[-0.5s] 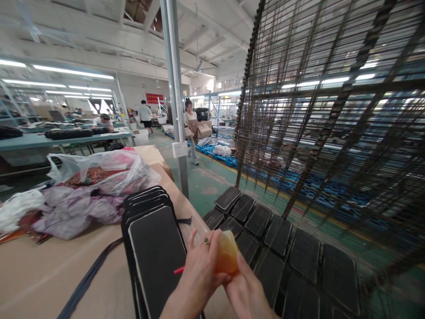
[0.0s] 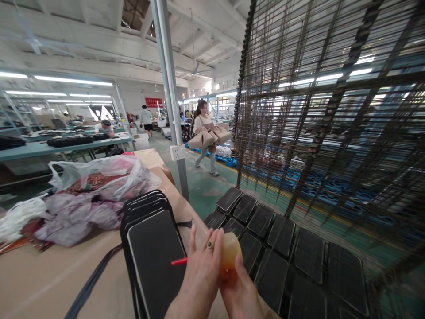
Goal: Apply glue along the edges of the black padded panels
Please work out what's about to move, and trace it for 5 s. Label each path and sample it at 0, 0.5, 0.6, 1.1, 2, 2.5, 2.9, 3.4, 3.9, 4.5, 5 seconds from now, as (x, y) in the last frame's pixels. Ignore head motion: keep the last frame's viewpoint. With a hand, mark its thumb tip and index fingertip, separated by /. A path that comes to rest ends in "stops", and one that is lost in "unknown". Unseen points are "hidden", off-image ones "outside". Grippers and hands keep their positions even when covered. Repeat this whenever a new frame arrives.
glue squeeze bottle with red nozzle: (228, 253) (244, 243) (246, 243) (251, 246) (232, 225) (226, 225) (224, 226) (233, 224) (246, 221) (245, 223) (243, 229)
black padded panel with white trim: hidden outside outside outside outside outside outside outside (127, 317) outside outside
left hand: (223, 259)/(226, 232) outside/(184, 303) outside/(184, 308) outside (187, 310)/(196, 305) outside/(195, 311) (186, 313)/(193, 302) (180, 299)/(188, 289) (173, 269)/(177, 270) (169, 262)/(167, 268) (167, 260)/(167, 266)
right hand: (238, 254)/(226, 245) (259, 242)/(248, 233) (260, 242)/(249, 234) (260, 243)/(254, 236) (245, 221)/(225, 204) (238, 220)/(222, 207) (235, 220)/(219, 203) (245, 221)/(228, 203) (256, 221)/(250, 201) (253, 224)/(250, 203) (251, 230)/(247, 207)

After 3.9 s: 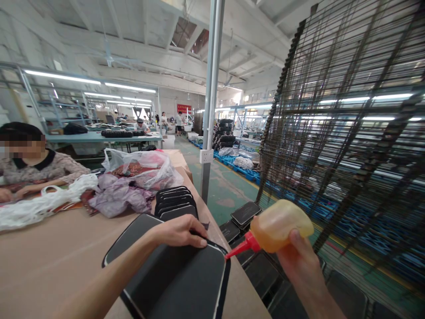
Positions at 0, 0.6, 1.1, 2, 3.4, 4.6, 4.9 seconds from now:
glue squeeze bottle with red nozzle: (279, 227) (276, 229) (275, 234) (275, 246) (285, 242) (272, 233) (273, 236)
black padded panel with white trim: (171, 273) (166, 277) (163, 283) (162, 281) (174, 273) (181, 273) (183, 274)
left hand: (208, 249)/(208, 253) (203, 243)/(199, 249) (202, 241)/(199, 247) (199, 236)/(196, 243) (188, 222)/(182, 228) stops
right hand: (292, 227)/(284, 209) (288, 230)/(283, 212) (285, 234)/(280, 215) (285, 248)/(277, 224) (293, 245)/(296, 231) (279, 232)/(277, 229) (281, 236)/(277, 231)

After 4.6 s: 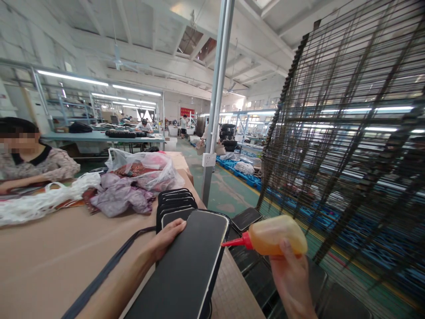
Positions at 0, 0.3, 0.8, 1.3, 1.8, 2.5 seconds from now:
glue squeeze bottle with red nozzle: (276, 237) (276, 241) (280, 248) (283, 257) (285, 263) (288, 268)
black padded panel with white trim: (183, 275) (185, 276) (188, 276) (191, 277) (193, 270) (195, 259)
left hand: (189, 223)/(185, 230) (191, 222)/(186, 228) (196, 218)/(191, 223) (201, 214)/(197, 218) (202, 208)/(197, 213) (198, 205)/(196, 208)
right hand: (282, 237)/(280, 233) (284, 240)/(280, 236) (289, 248)/(285, 244) (295, 259)/(288, 241) (296, 265)/(287, 247) (300, 275)/(292, 248)

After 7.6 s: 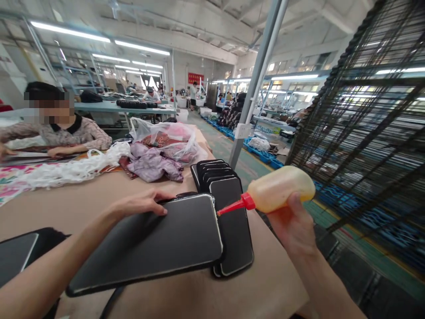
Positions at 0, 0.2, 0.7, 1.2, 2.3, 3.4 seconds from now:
glue squeeze bottle with red nozzle: (279, 190) (287, 197) (317, 205) (339, 219) (301, 211) (276, 209)
black padded panel with white trim: (159, 241) (161, 255) (176, 277) (178, 280) (166, 258) (174, 248)
left hand: (166, 216)/(183, 208) (168, 226)/(187, 213) (179, 241)/(198, 221) (182, 243)/(200, 224) (171, 225)/(180, 211) (175, 222)/(182, 214)
right hand: (296, 193)/(282, 176) (304, 201)/(290, 181) (342, 213)/(313, 185) (379, 229)/(325, 186) (313, 217)/(303, 194) (281, 211)/(284, 195)

